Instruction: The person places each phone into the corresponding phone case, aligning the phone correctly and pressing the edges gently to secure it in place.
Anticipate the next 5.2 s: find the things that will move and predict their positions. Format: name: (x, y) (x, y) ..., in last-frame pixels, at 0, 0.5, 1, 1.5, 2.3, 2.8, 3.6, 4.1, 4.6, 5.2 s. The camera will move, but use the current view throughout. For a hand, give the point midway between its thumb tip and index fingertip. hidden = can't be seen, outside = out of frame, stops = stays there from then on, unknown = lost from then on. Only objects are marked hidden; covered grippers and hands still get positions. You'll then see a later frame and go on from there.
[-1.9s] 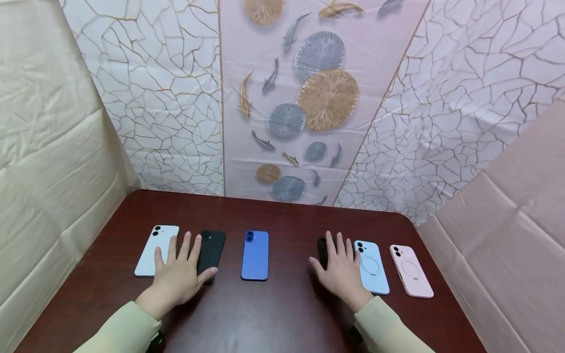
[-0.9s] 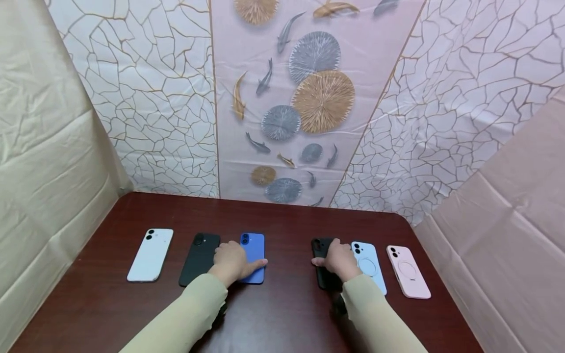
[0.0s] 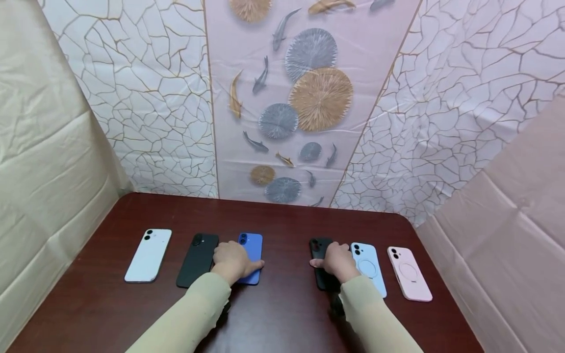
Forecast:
black phone case: (324, 263) (321, 265) (327, 269) (326, 264) (305, 256) (286, 255) (277, 262) (271, 262) (267, 261) (263, 262)
left hand: (254, 257) (253, 261) (250, 257) (241, 262) (246, 253) (252, 255) (260, 255) stops
right hand: (329, 254) (330, 252) (338, 245) (336, 246) (317, 239) (299, 239) (290, 243) (285, 245) stops

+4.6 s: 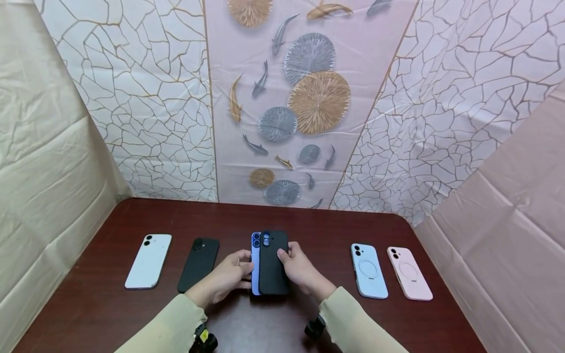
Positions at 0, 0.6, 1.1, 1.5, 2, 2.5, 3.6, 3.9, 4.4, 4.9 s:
black phone case: (275, 262) (273, 263) (272, 264) (269, 265) (268, 267) (267, 267) (265, 272) (265, 271) (266, 272) (261, 273)
left hand: (261, 257) (261, 258) (264, 259) (269, 258) (267, 259) (266, 260) (263, 262) (263, 263) (261, 257) (257, 246)

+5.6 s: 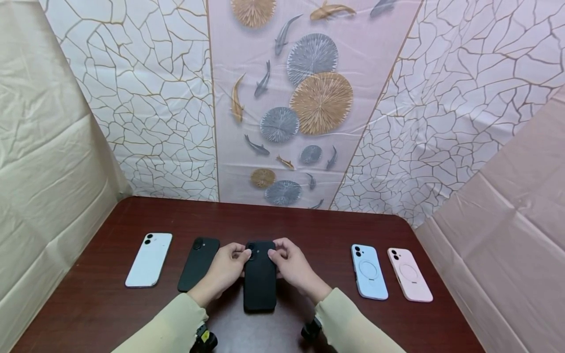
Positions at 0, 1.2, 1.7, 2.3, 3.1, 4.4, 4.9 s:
black phone case: (260, 276) (264, 271) (264, 269) (268, 266) stops
left hand: (256, 249) (262, 254) (263, 258) (266, 269) (268, 279) (266, 284) (264, 262)
right hand: (275, 248) (281, 245) (281, 245) (285, 240) stops

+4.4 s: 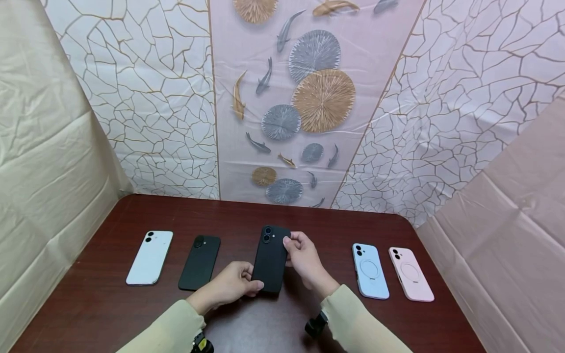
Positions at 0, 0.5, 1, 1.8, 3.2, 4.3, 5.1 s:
black phone case: (270, 259) (269, 262) (265, 263) (257, 252) (256, 267) stops
left hand: (267, 282) (265, 261) (260, 257) (252, 250) (256, 261) (252, 264) (251, 264)
right hand: (291, 237) (288, 238) (281, 244) (269, 263) stops

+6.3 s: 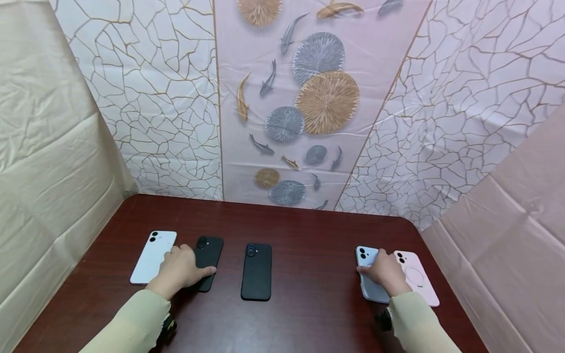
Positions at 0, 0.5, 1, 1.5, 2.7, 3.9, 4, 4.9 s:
black phone: (206, 261) (206, 261) (207, 259) (207, 261) (203, 268) (237, 260) (242, 260) (252, 263)
light blue phone case: (373, 274) (372, 274) (372, 274) (372, 273) (371, 269) (309, 255) (303, 255) (278, 258)
left hand: (206, 261) (207, 260) (208, 262) (207, 266) (208, 257) (238, 254) (243, 254) (254, 258)
right hand: (374, 261) (369, 267) (371, 267) (371, 268) (379, 255) (322, 238) (316, 237) (292, 242)

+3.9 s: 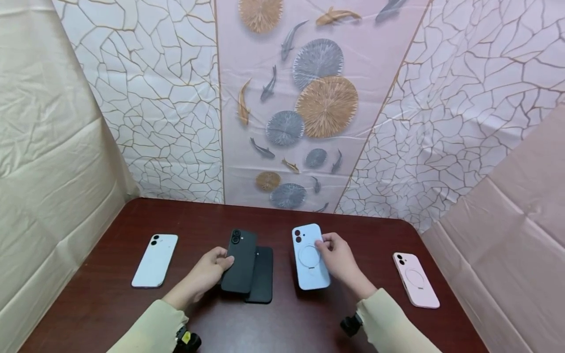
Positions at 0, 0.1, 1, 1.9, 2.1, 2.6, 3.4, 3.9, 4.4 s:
black phone: (239, 262) (244, 262) (254, 265) (256, 263) (257, 262) (259, 263) hidden hidden hidden
light blue phone case: (310, 257) (304, 257) (280, 260) (276, 262) (277, 262) (274, 264) (271, 268) (274, 272) (274, 272)
left hand: (240, 256) (244, 257) (256, 260) (262, 261) (264, 260) (265, 261) (269, 264) stops
right hand: (323, 240) (317, 239) (293, 244) (291, 247) (291, 247) (289, 247) (291, 243) stops

